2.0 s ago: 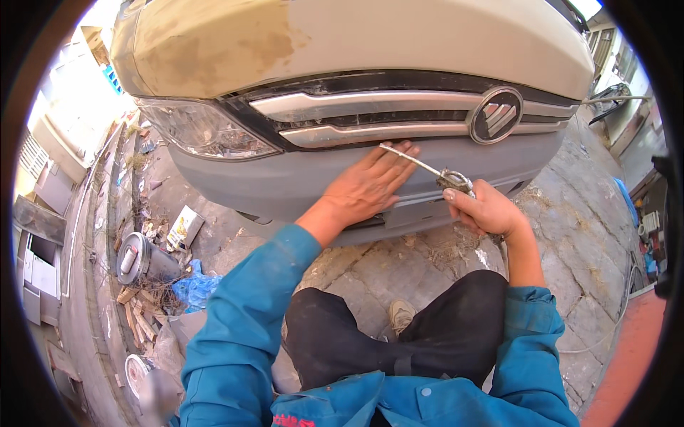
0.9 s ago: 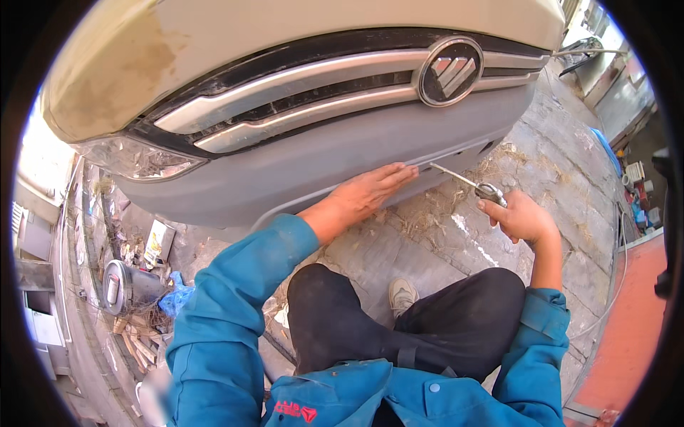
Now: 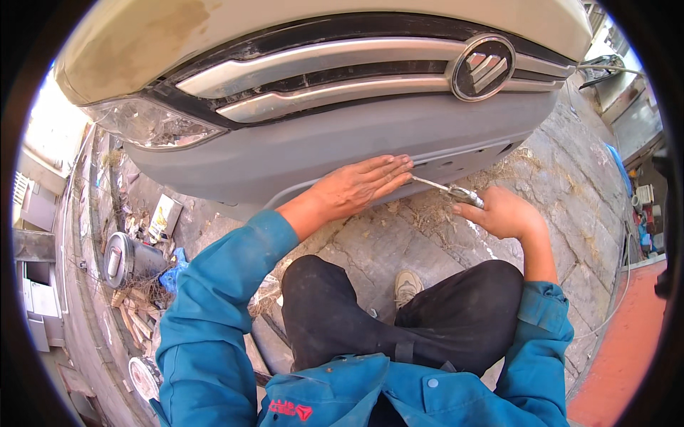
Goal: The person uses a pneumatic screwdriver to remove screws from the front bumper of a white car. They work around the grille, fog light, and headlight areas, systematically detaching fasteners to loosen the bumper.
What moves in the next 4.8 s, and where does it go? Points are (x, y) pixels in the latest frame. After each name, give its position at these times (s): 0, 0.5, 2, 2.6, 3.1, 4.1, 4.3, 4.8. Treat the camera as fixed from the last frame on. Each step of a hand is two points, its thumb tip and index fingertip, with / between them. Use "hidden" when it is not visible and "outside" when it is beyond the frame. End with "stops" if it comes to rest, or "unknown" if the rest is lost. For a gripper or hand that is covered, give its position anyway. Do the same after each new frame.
metal air blow gun with long nozzle and hose: (462, 194) (444, 198) (421, 210) (404, 219) (360, 215) (362, 202) (371, 206) (372, 201)
left hand: (372, 188)/(404, 170) (343, 229)/(353, 195) (337, 230)/(355, 212) (270, 256)/(280, 234) (308, 232)/(326, 214) (269, 218)/(292, 202) (274, 209)/(303, 196) (297, 234)/(301, 209)
right hand: (453, 211)/(488, 221) (439, 214)/(476, 222) (418, 224)/(448, 223) (403, 231)/(432, 226) (363, 225)/(388, 216) (364, 217)/(392, 214) (374, 222)/(402, 220) (373, 218)/(400, 217)

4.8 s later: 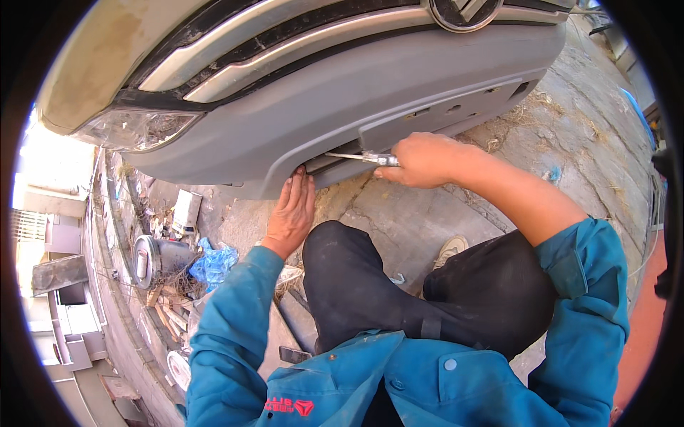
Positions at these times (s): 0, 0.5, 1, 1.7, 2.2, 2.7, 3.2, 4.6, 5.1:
metal air blow gun with long nozzle and hose: (377, 159) (336, 174) (342, 162) (369, 161) (419, 155) (482, 140) (514, 136) (547, 123) (554, 145)
left hand: (307, 204)/(308, 178) (305, 188)/(301, 181) (294, 169)/(305, 163) (289, 186)/(295, 176) (321, 170)/(324, 173) (386, 177)/(401, 152) (442, 147)/(457, 130) (511, 106)/(523, 89) (513, 98)/(529, 84)
right hand: (379, 176)/(411, 173) (342, 187)/(372, 178) (346, 176)/(388, 176) (371, 177)/(413, 178) (423, 168)/(453, 170) (482, 151)/(500, 165) (507, 143)/(518, 166) (540, 122)/(539, 148) (546, 142)/(540, 164)

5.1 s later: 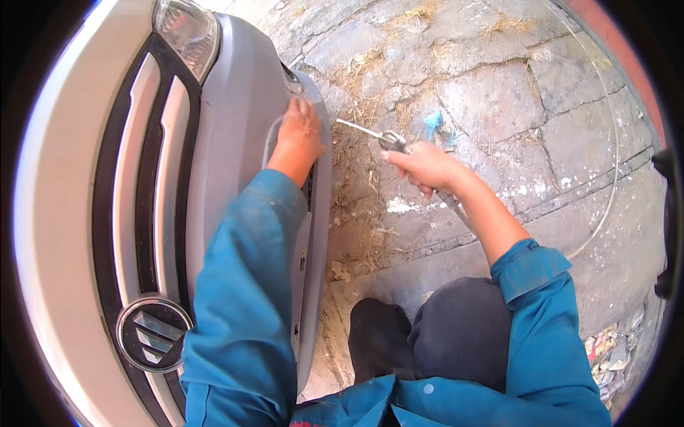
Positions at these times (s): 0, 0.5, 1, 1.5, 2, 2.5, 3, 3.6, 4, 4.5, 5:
metal air blow gun with long nozzle and hose: (392, 141) (368, 132) (359, 142) (295, 130) (256, 66) (263, 191) (262, 241) (291, 258) (254, 333) (241, 358) (226, 396)
left hand: (322, 149)/(313, 111) (284, 172)/(273, 122) (257, 142)/(236, 102) (254, 219)/(223, 176) (257, 372)/(228, 351) (255, 368)/(222, 350) (254, 365)/(221, 350) (257, 352)/(223, 332) (257, 357)/(230, 341) (351, 402)/(348, 401) (356, 399)/(358, 402)
right hand: (382, 156)/(406, 177) (356, 152)/(384, 171) (348, 166)/(379, 182) (283, 159)/(320, 164) (243, 96)/(292, 107) (260, 220)/(312, 217) (266, 267)/(317, 257) (292, 282)/(337, 275) (259, 352)/(302, 337) (251, 379)/(280, 359) (238, 413)/(251, 390)

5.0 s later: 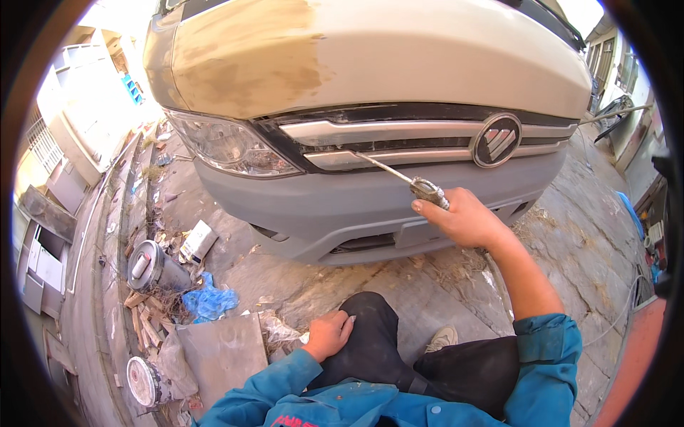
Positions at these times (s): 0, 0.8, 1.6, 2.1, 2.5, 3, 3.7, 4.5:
metal air blow gun with long nozzle and hose: (427, 192) (393, 200) (397, 195) (529, 209) (529, 211) (529, 210) (483, 226) (531, 235)
right hand: (415, 206)/(430, 216) (384, 214)/(400, 219) (390, 209)/(411, 223) (516, 212)/(522, 237) (517, 216)/(526, 242) (518, 216)/(527, 241) (477, 235)/(493, 256) (520, 239)/(524, 264)

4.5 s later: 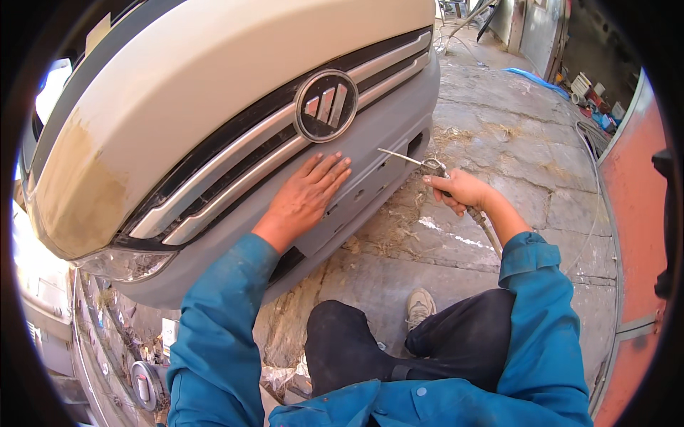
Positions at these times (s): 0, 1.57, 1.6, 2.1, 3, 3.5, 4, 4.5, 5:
metal air blow gun with long nozzle and hose: (433, 169) (484, 143) (484, 141) (483, 102) (448, 86) (461, 90) (474, 113) (453, 124) (447, 132)
left hand: (328, 194)/(347, 168) (402, 135)/(413, 126) (401, 135)/(412, 127) (426, 113)/(427, 114) (423, 100)/(427, 106) (413, 67)/(427, 83) (405, 115)/(411, 132) (413, 96)/(402, 94) (410, 127)/(408, 127)
right hand: (422, 180)/(443, 200) (481, 135)/(484, 165) (479, 130)/(482, 160) (479, 92)/(487, 118) (454, 81)/(459, 103) (463, 82)/(467, 102) (476, 106)/(482, 127) (457, 119)/(461, 138) (452, 128)/(454, 147)

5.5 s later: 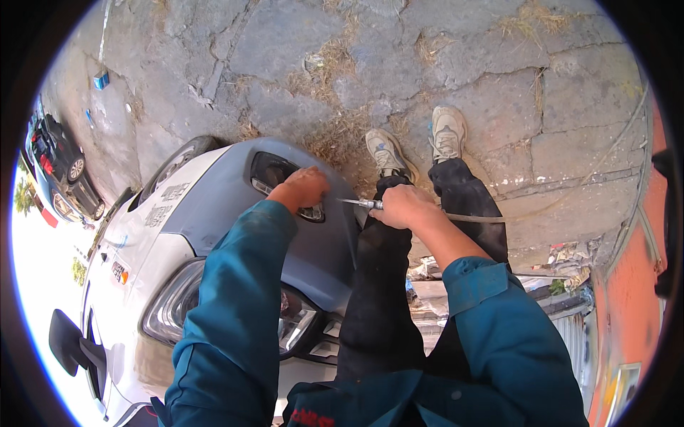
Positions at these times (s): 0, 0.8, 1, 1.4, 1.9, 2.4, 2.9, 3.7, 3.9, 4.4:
metal air blow gun with long nozzle and hose: (369, 204) (366, 207) (362, 206) (362, 206) (360, 203) (363, 202) (365, 198) (392, 209) (406, 198) (350, 175)
left hand: (319, 199)/(322, 193) (316, 199)/(324, 193) (312, 201)/(321, 194) (315, 193)/(317, 189) (320, 193)/(324, 188) (321, 178)/(320, 172) (316, 196)/(317, 193) (357, 223)/(355, 216) (364, 216)/(366, 207) (347, 205)/(360, 196)
right hand: (375, 217)/(392, 209) (372, 219)/(388, 210) (368, 219)/(383, 211) (367, 218)/(383, 210) (366, 216)/(383, 206) (369, 213)/(386, 204) (372, 210)/(388, 202) (395, 219)/(418, 208) (407, 214)/(432, 205) (363, 178)/(381, 154)

